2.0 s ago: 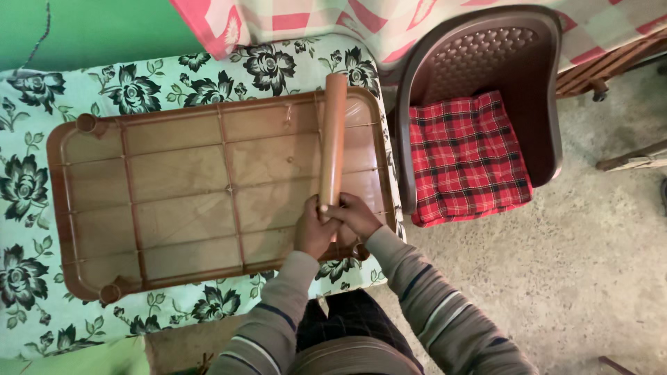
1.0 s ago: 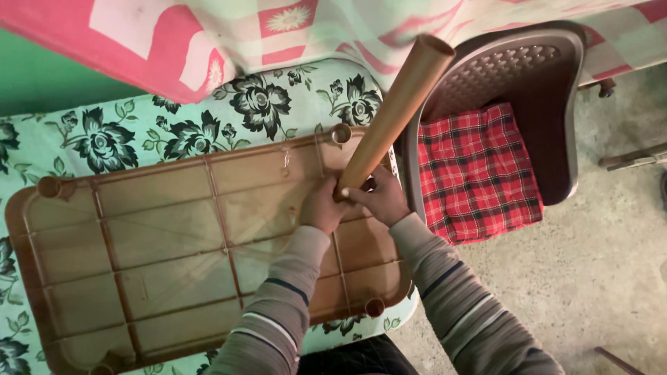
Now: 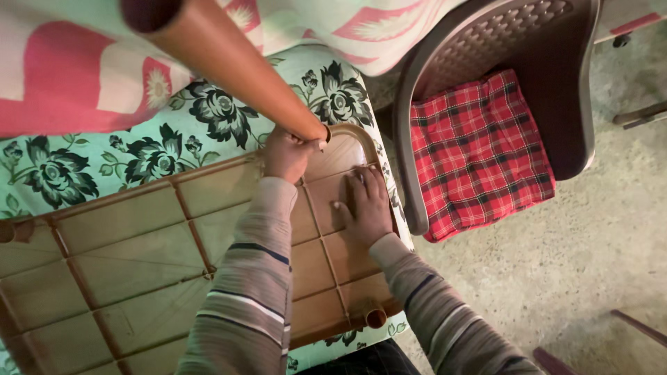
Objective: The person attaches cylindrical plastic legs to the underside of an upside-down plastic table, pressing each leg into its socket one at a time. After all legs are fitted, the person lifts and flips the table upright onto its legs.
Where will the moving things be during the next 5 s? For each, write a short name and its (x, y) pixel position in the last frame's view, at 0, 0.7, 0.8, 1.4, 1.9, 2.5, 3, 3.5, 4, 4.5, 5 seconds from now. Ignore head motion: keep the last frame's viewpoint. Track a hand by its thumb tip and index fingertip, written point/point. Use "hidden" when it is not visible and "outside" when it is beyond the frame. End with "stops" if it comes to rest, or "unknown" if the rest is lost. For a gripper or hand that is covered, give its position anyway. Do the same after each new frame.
brown plastic table leg: (242, 71) (267, 73) (272, 72) (284, 74) (302, 75) (319, 107) (323, 104) (316, 105) (337, 114) (331, 112) (330, 113)
left hand: (324, 143)/(312, 129) (330, 144)/(317, 129) (329, 145)/(316, 129) (328, 145)/(317, 124) (329, 146)/(315, 120) (328, 147)/(321, 138) (333, 149)/(317, 118) (333, 150)/(321, 130) (338, 146)/(331, 121) (350, 140)/(335, 125) (338, 148)/(329, 131)
right hand: (339, 203)/(352, 173) (331, 198)/(350, 162) (330, 199)/(349, 161) (329, 199)/(348, 160) (328, 200)/(348, 162) (330, 197)/(348, 160) stops

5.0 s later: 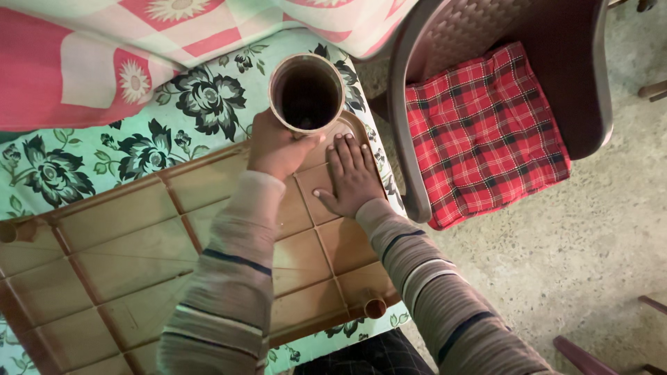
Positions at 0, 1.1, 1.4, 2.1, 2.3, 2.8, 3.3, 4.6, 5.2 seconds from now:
brown plastic table leg: (307, 98) (306, 100) (308, 102) (320, 92) stops
left hand: (321, 135)/(310, 118) (331, 120)/(313, 94) (327, 127)/(318, 103) (311, 158)/(282, 121) (310, 215)/(300, 182) (313, 286)/(299, 254) (322, 319)/(308, 287) outside/(142, 369) outside
right hand: (317, 192)/(334, 144) (314, 192)/(332, 145) (313, 193)/(331, 145) (312, 194)/(329, 146) (313, 198)/(328, 149) (333, 258)/(338, 215) (323, 293)/(333, 246) outside/(153, 361) outside

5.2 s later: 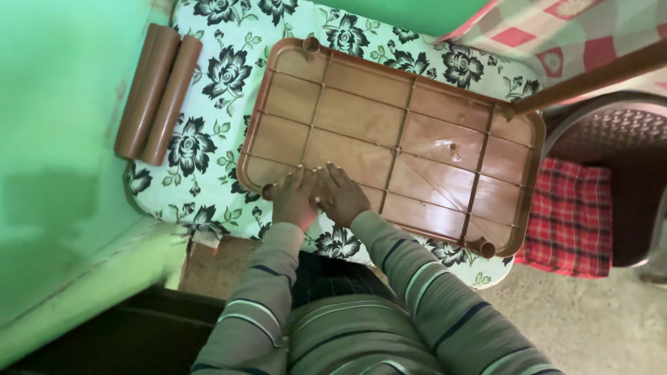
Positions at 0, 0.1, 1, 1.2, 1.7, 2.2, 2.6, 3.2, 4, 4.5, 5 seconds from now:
brown plastic table leg: (172, 101) (172, 101) (172, 101) (172, 101) (172, 101) (178, 88) (199, 98) (221, 77) (288, 49) (320, 45) outside
left hand: (316, 200)/(315, 172) (315, 200)/(312, 172) (249, 176)/(245, 149) (232, 169)/(229, 142) (197, 158)/(187, 133) (184, 155)/(176, 130) (199, 160)/(183, 145) (220, 140)/(203, 129) (267, 126)/(254, 107) (295, 110)/(289, 94) (308, 48)/(304, 49)
right hand: (317, 202)/(322, 168) (316, 202)/(320, 168) (253, 179)/(252, 150) (232, 170)/(238, 141) (197, 158)/(199, 127) (193, 161)/(193, 133) (184, 155)/(189, 128) (215, 141)/(233, 125) (256, 110)/(262, 109) (288, 95)/(294, 95) (317, 83)/(336, 66)

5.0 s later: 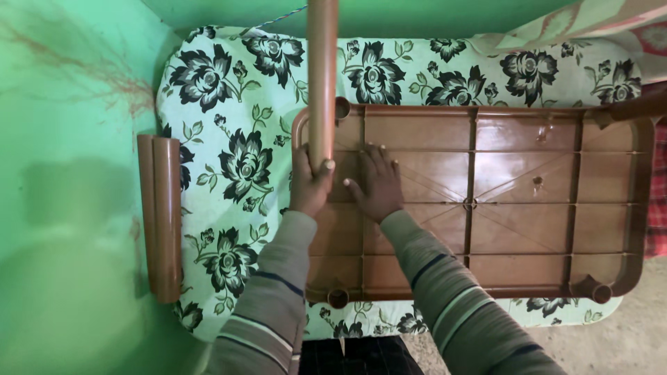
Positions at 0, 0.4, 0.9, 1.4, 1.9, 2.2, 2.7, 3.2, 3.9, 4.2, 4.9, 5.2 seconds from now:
brown plastic table leg: (322, 78) (322, 53) (314, 29) (263, 18) (295, 15) (303, 18) (311, 29) (326, 41) (318, 103) (327, 96) (330, 102) (336, 101)
left hand: (332, 161)/(321, 148) (337, 119)/(321, 101) (344, 105)/(327, 83) (342, 95)/(321, 75) (354, 98)/(336, 84) (355, 97)/(336, 84) (355, 102)/(336, 84) (356, 101)/(338, 86) (357, 119)/(345, 100) (353, 116)/(340, 86) (345, 111)/(330, 80) (351, 108)/(339, 78)
right hand: (348, 184)/(364, 152) (344, 166)/(367, 135) (345, 157)/(367, 127) (346, 154)/(369, 122) (345, 153)/(368, 122) stops

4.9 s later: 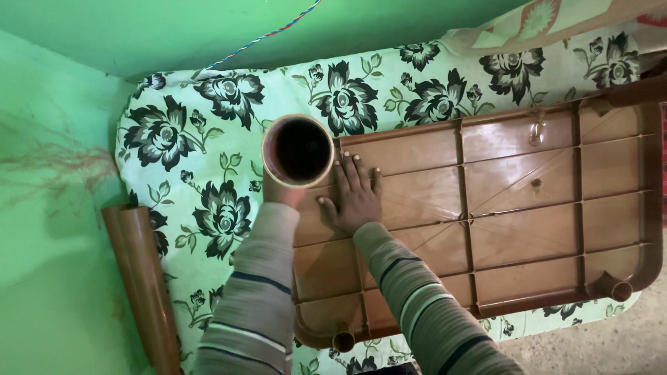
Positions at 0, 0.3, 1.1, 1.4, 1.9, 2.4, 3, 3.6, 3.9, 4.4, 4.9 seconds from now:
brown plastic table leg: (299, 151) (303, 155) (303, 150) (302, 148) (313, 150) (309, 163) (314, 155) (324, 164) (326, 159) (315, 156) (315, 156)
left hand: (316, 158)/(294, 130) (321, 161)/(301, 133) (314, 158)/(297, 133) (319, 158)/(303, 138) (328, 152)/(326, 126) (299, 137)/(314, 134) (328, 149)/(329, 131) (324, 142)/(324, 136) (316, 132)/(317, 129) (323, 218)/(310, 185) (321, 261)/(313, 233)
right hand: (320, 199)/(340, 161) (320, 199)/(340, 160) (321, 197)/(341, 159) (321, 198)/(341, 158) (320, 197)/(342, 162) (324, 197)/(339, 158) (321, 197)/(341, 163) (324, 196)/(336, 167) (324, 198)/(334, 173) (324, 200)/(340, 162) (317, 201)/(335, 164)

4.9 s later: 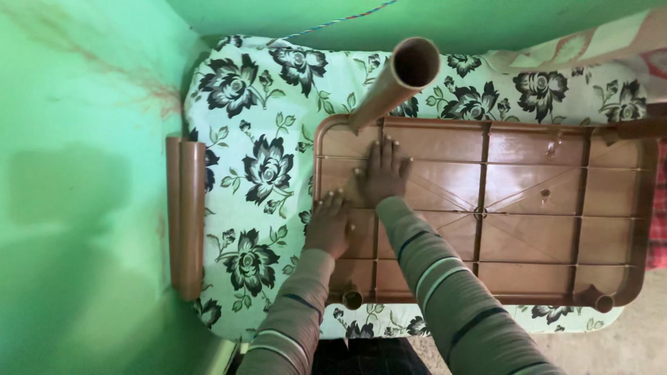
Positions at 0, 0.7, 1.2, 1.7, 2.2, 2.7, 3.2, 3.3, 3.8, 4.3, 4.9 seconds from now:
brown plastic table leg: (192, 221) (192, 221) (192, 221) (199, 230) (208, 225) (225, 228) (307, 251) (325, 248) (428, 249) (518, 259) (588, 279)
left hand: (350, 223)/(347, 197) (262, 287)/(254, 267) (209, 312)/(172, 293) (198, 319)/(166, 308) (222, 311)/(200, 310) (266, 344)/(238, 335) outside outside outside outside outside/(584, 371)
right hand: (356, 170)/(379, 140) (281, 272)/(297, 233) (226, 315)/(229, 273) (227, 324)/(233, 277) (222, 317)/(246, 278) (247, 358)/(243, 321) outside/(334, 358) outside/(351, 360) outside/(435, 360) outside/(504, 362) outside/(580, 368)

